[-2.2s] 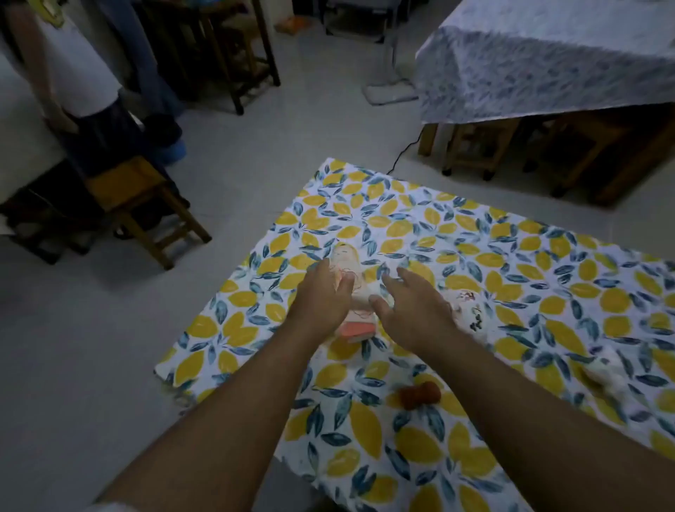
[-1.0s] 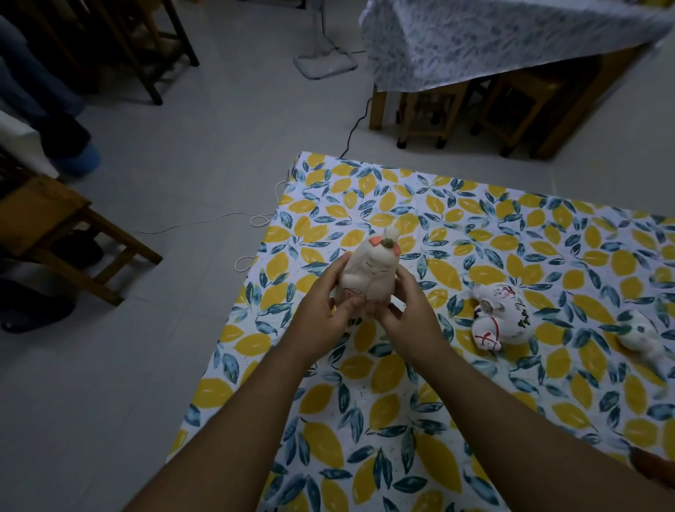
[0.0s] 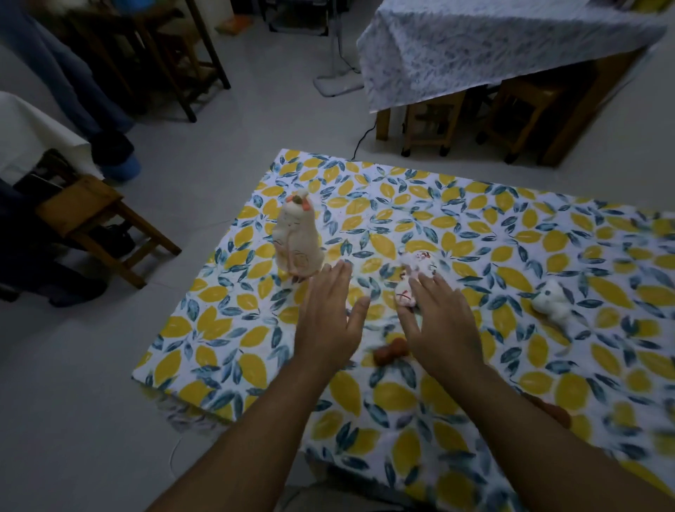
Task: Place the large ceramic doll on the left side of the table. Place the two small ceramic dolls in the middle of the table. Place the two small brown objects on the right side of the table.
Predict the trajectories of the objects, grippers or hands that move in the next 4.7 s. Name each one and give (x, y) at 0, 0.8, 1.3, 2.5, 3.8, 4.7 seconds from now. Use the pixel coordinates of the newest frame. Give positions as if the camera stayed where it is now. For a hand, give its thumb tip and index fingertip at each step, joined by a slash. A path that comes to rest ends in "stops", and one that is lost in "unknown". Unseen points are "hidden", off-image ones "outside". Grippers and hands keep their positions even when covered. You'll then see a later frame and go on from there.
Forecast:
painted white ceramic lucky cat: (418, 274) (424, 277) (467, 270) (384, 267) stops
small white ceramic figurine: (553, 304) (554, 298) (526, 292) (439, 289) stops
small brown wooden gourd: (390, 352) (390, 352) hidden hidden (499, 302) (492, 303)
small brown wooden gourd: (551, 412) (551, 412) (551, 412) hidden (542, 313) (534, 315)
left hand: (366, 295)/(348, 262) (418, 272)/(391, 259) (472, 280)/(458, 244) (416, 326)/(404, 293) (502, 312)/(504, 296) (489, 310)/(496, 293)
right hand: (401, 307)/(413, 276) (560, 301)/(579, 291) (515, 294)/(530, 271) (464, 334)/(484, 308) (536, 318)/(541, 299) (522, 321)/(532, 298)

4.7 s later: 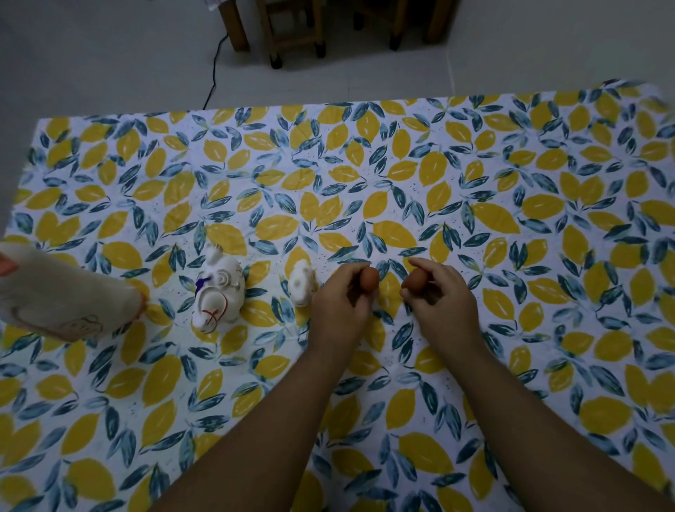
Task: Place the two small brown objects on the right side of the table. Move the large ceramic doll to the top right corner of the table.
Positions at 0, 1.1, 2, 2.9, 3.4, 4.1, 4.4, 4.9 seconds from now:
large cream ceramic doll: (63, 299) (63, 299) (63, 299) (35, 237) (486, 151) outside outside (673, 123)
left hand: (366, 290)/(368, 267) (365, 320)/(346, 284) (17, 348)/outside outside (510, 122)/(516, 76) outside outside outside
right hand: (405, 291)/(410, 259) (408, 308)/(419, 279) (76, 352)/(98, 278) outside (487, 200)/(580, 130) outside outside outside

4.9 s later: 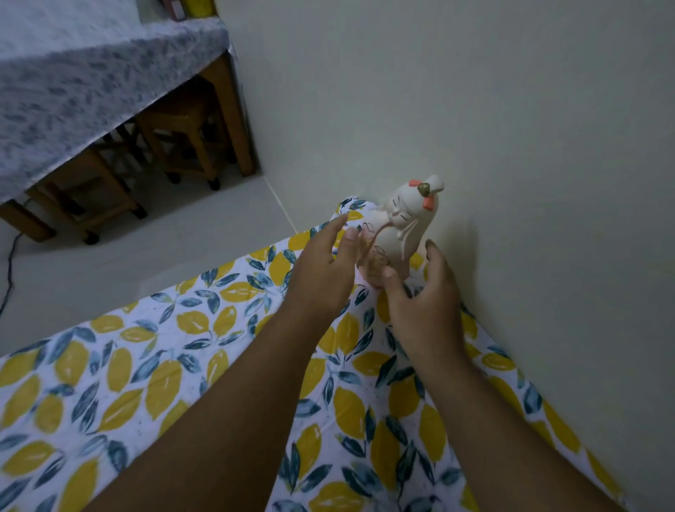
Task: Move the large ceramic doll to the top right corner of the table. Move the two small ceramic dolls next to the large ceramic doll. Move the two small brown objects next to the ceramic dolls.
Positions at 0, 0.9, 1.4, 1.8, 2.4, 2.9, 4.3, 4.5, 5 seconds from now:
painted white ceramic lucky cat: hidden hidden outside outside (355, 372) (435, 327) (421, 334) stops
small white ceramic figurine: outside outside outside outside (420, 407) (455, 381) (456, 397) stops
left hand: (353, 227)/(347, 211) outside outside outside (354, 403)/(348, 359) (429, 355)/(420, 316) outside outside outside
right hand: (385, 264)/(426, 238) outside outside outside (398, 423)/(416, 387) (441, 392)/(455, 362) outside outside outside

